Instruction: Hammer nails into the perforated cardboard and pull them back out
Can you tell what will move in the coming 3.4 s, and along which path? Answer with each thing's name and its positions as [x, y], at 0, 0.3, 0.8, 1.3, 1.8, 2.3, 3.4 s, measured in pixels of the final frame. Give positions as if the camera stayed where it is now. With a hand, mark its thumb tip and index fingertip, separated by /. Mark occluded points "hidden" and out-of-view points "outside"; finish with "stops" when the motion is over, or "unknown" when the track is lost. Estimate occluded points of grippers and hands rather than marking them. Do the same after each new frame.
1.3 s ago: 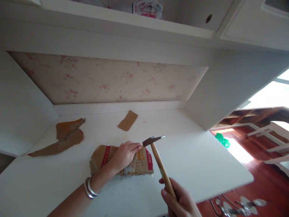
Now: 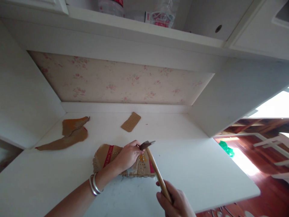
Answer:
wooden-handled hammer: [156, 169] [156, 170] [157, 169] [158, 167] [158, 168] [172, 169] [163, 167]
left hand: [143, 151]/[144, 154] [142, 151]/[142, 156] [146, 158]/[144, 152] [146, 158]/[144, 148] [146, 158]/[145, 144] [135, 145]/[136, 143] [126, 169]/[127, 178]
right hand: [158, 190]/[154, 188] [159, 190]/[155, 189] [159, 189]/[158, 187] [160, 188]/[158, 186] [162, 188]/[160, 186] [172, 177]/[171, 178] [167, 177]/[163, 165]

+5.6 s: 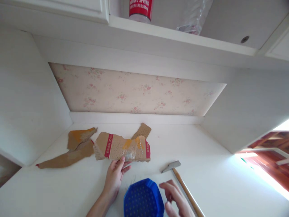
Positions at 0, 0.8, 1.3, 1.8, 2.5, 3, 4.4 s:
perforated cardboard with red stripes: [123, 148] [130, 145] [126, 151] [125, 151] [123, 150] [123, 150] [121, 155]
left hand: [125, 158]/[123, 159] [138, 153]/[138, 155] [142, 156]/[142, 161] [139, 156]/[138, 167] [139, 155]/[138, 169] [138, 154]/[136, 169] [140, 158]/[139, 172]
right hand: [167, 191]/[161, 183] [151, 153]/[149, 152] [150, 160]/[146, 156] [145, 167]/[144, 160] [145, 171]/[142, 163] [147, 164]/[146, 156] [145, 157]/[146, 151]

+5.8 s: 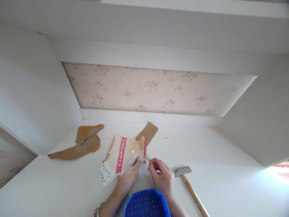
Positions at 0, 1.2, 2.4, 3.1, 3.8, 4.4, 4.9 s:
perforated cardboard with red stripes: hidden [131, 149] [134, 151] [134, 150] [122, 148] [130, 152] [130, 156]
right hand: [150, 162]/[148, 165] [151, 166]/[147, 153] [152, 172]/[147, 163] [151, 171]/[148, 171] [157, 159]/[152, 156] [151, 159]/[151, 165] [151, 161]/[148, 166]

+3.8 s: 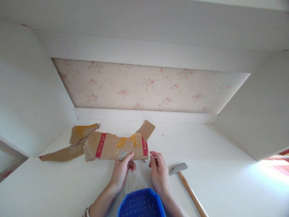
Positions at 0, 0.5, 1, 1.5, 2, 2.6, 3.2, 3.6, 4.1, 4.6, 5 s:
perforated cardboard with red stripes: [117, 147] [126, 151] [126, 155] [126, 156] [95, 151] [100, 147] [105, 145] [118, 145] [132, 152] stops
small bunch of steel nails: hidden [148, 153] [148, 155] [147, 160] [146, 154] [141, 157] [142, 158] hidden hidden hidden hidden
left hand: [135, 152]/[134, 158] [144, 165]/[144, 171] [142, 167]/[145, 164] [140, 161]/[141, 169] [121, 146]/[124, 154] [126, 147]/[126, 161] [129, 148]/[127, 161] [136, 153]/[135, 155] [142, 162]/[143, 160] [136, 157]/[140, 155] [138, 157]/[140, 153]
right hand: [153, 158]/[149, 154] [148, 157]/[148, 163] [147, 160]/[145, 165] [151, 162]/[149, 167] [150, 157]/[148, 159] [143, 164]/[138, 166] [145, 164]/[141, 158] [148, 166]/[142, 158] [142, 165]/[141, 158] [146, 160]/[143, 164] [146, 159]/[145, 166]

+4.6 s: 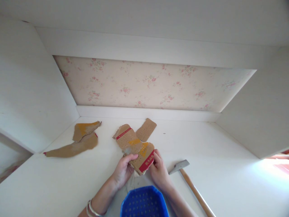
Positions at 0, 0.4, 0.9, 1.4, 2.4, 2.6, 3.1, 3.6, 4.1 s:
perforated cardboard with red stripes: [135, 148] [135, 148] [134, 148] [136, 148] [123, 140] [126, 139] [132, 143] [120, 141] [107, 139]
small bunch of steel nails: hidden hidden hidden hidden hidden [143, 148] [150, 154] [147, 155] [145, 154]
left hand: [138, 153]/[141, 152] [139, 154]/[141, 150] [140, 157]/[142, 151] [141, 156]/[143, 151] [132, 147]/[132, 142] [138, 152]/[138, 149] [145, 164]/[144, 156] unknown
right hand: [148, 156]/[145, 161] [148, 155]/[146, 163] [148, 156]/[148, 165] [146, 159]/[144, 162] [155, 153]/[152, 152] [152, 156]/[152, 154] [150, 157]/[148, 158] [151, 159]/[148, 154] [149, 155]/[145, 156]

